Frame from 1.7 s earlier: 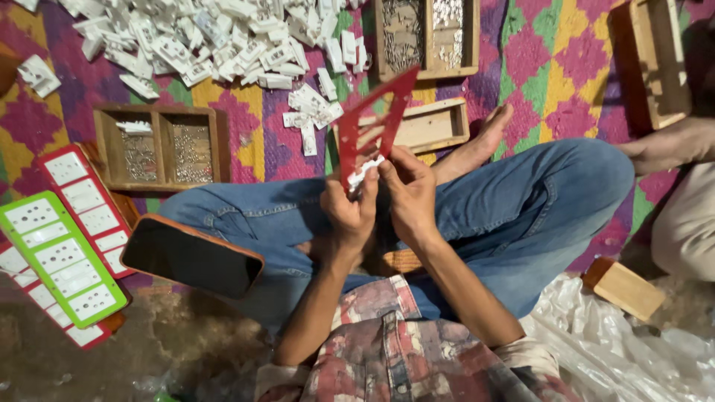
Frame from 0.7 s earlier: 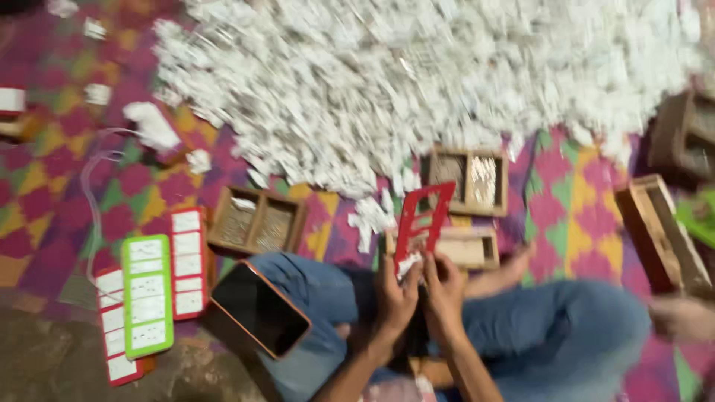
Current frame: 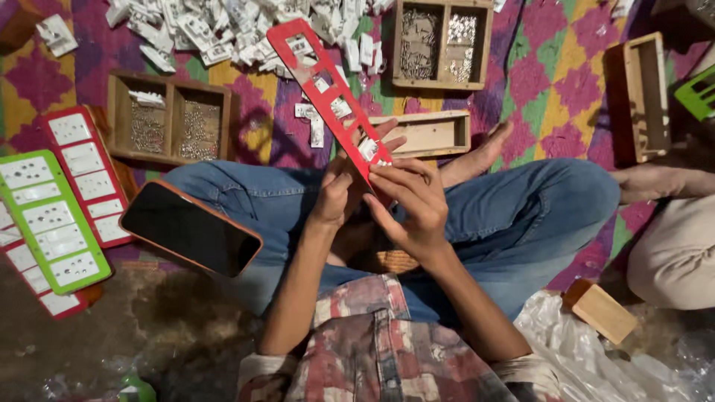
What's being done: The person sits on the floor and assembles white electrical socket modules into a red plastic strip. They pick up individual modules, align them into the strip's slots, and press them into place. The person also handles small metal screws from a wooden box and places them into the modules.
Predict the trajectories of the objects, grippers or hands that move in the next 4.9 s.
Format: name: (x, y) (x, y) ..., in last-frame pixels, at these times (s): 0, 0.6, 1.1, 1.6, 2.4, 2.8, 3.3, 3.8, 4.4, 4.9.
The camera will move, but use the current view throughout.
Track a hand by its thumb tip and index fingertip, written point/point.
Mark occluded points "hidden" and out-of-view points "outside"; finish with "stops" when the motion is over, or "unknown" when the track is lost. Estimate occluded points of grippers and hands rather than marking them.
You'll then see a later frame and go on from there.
red plastic strip with white modules: (333, 109) (321, 113) (333, 108) (336, 113) (352, 93) (377, 155) (365, 156) (350, 161) (350, 159) (360, 165)
left hand: (354, 165)/(365, 116) (368, 168)/(367, 125) (367, 161)/(346, 137) (366, 163)/(347, 137) (377, 154)/(353, 125) (422, 218)/(404, 141) (358, 182)/(353, 131) (296, 134)/(364, 122) (306, 131)/(365, 119) (323, 133)/(381, 133)
right hand: (368, 196)/(373, 175) (383, 191)/(382, 174) (389, 175)/(391, 157) (386, 179)/(388, 157) (391, 170)/(396, 150) (431, 163)/(425, 150) (480, 59)/(475, 61) (462, 58)/(461, 52) (459, 50)/(462, 49) (381, 142)/(379, 130)

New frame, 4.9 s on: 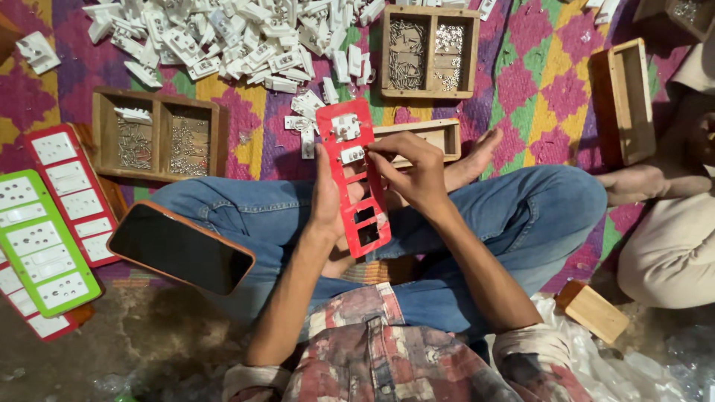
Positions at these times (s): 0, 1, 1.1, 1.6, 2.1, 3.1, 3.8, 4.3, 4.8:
red plastic strip with white modules: (353, 179) (353, 178) (354, 178) (354, 179) (354, 183) (361, 187) (368, 187) (371, 189) (365, 187)
left hand: (316, 147)/(373, 146) (312, 147)/(367, 138) (313, 147)/(369, 139) (313, 148)/(366, 145) (311, 146)/(366, 144) (315, 146)/(369, 146) (319, 149)/(355, 135) (324, 145)/(358, 137) (321, 146)/(357, 144)
right hand: (375, 156)/(373, 144) (369, 168)/(376, 150) (370, 171)/(374, 146) (369, 172)/(372, 157) (367, 168)/(366, 149) (372, 163)/(370, 145) (375, 158)/(370, 144) (377, 158)/(379, 128) (373, 156)/(369, 147)

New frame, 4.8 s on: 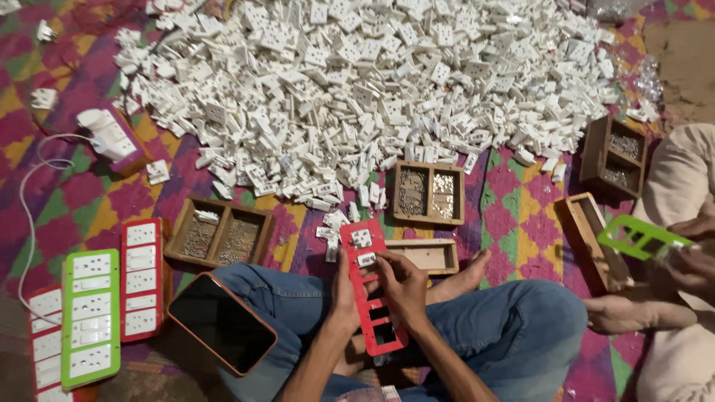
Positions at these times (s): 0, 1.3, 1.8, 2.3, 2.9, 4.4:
red plastic strip with white modules: (373, 287) (372, 279) (368, 265) (379, 264) (385, 275) (381, 271)
left hand: (340, 251)/(368, 252) (336, 258)/(369, 253) (319, 254)/(345, 233) (362, 264)/(356, 249) (370, 277)/(369, 264) (365, 277)/(359, 260)
right hand: (381, 260)/(378, 253) (379, 276)/(391, 264) (384, 274)/(380, 258) (399, 268)/(396, 251) (404, 270)/(400, 255) (405, 275)/(405, 258)

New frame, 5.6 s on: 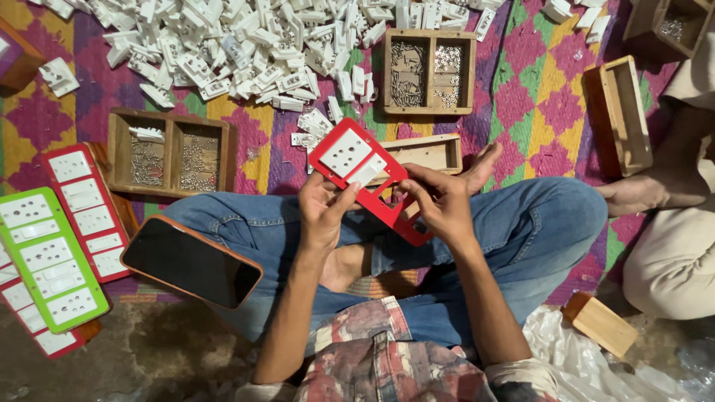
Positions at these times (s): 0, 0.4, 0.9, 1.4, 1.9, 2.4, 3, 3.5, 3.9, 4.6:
red plastic strip with white modules: (375, 182) (373, 183) (378, 178) (370, 181) (372, 184) (379, 198) (379, 197) (385, 200) (383, 227) (365, 238)
left hand: (355, 185)/(348, 166) (349, 178)/(341, 154) (356, 182)/(348, 159) (348, 179)/(335, 153) (339, 173)/(343, 157) (353, 178)/(356, 170) (355, 183)/(352, 168) (357, 184)/(354, 164) (358, 190)/(364, 166) (370, 189)/(379, 174)
right hand: (405, 181)/(405, 164) (403, 181)/(399, 163) (407, 178)/(404, 161) (399, 182)/(398, 163) (376, 190)/(382, 173) (368, 190)/(374, 179) (368, 192)/(375, 180) (376, 199)/(372, 179) (383, 217)/(371, 191) (375, 208)/(389, 157)

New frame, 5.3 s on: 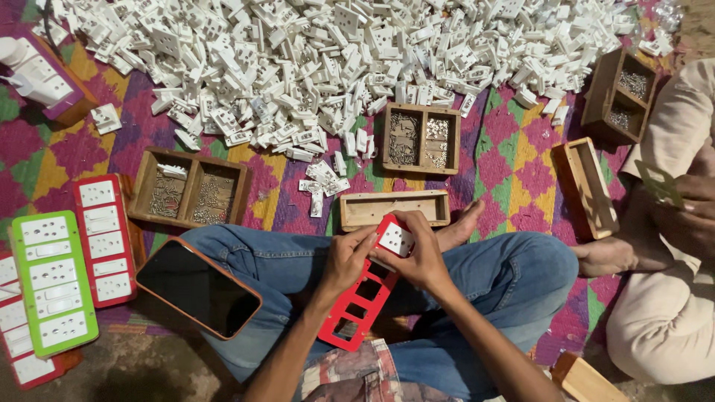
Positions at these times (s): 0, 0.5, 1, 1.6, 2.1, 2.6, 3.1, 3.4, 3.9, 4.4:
red plastic strip with white modules: (368, 283) (384, 265) (398, 259) (394, 261) (394, 261) (397, 261) (386, 245) (374, 245) stops
left hand: (372, 235)/(377, 225) (375, 228)/(377, 211) (380, 228)/(384, 217) (380, 228)/(379, 207) (376, 228)/(369, 210) (370, 226)/(368, 211) (396, 251)/(375, 204) (379, 231)/(388, 216) (373, 231)/(379, 234) (374, 231)/(381, 230)
right hand: (374, 253)/(392, 214) (392, 228)/(398, 211) (416, 217)/(402, 219) (412, 219)/(401, 219) (411, 218)/(403, 216) (415, 218)/(406, 218) (422, 221)/(417, 207) (391, 231)/(398, 211) (388, 230)/(390, 215) (387, 231)/(390, 212)

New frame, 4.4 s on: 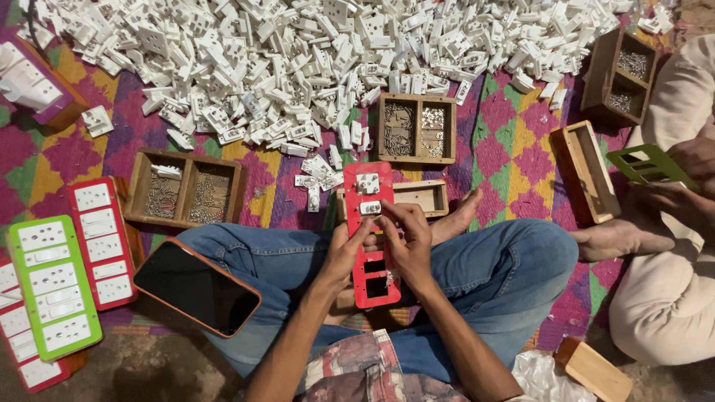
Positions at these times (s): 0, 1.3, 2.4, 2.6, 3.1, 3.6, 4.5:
red plastic strip with white modules: (372, 234) (368, 224) (375, 200) (369, 210) (373, 236) (377, 262) (375, 251)
left hand: (369, 220)/(377, 220) (362, 215)/(369, 207) (357, 223)/(355, 195) (356, 210)/(364, 209) (362, 214)/(362, 229) (388, 240)/(373, 243) (376, 226)/(369, 232)
right hand: (383, 220)/(385, 201) (391, 218)/(396, 195) (390, 227)/(378, 226) (371, 238)/(360, 233) (453, 201)/(452, 192) (441, 206)/(437, 201) (441, 209)/(434, 202)

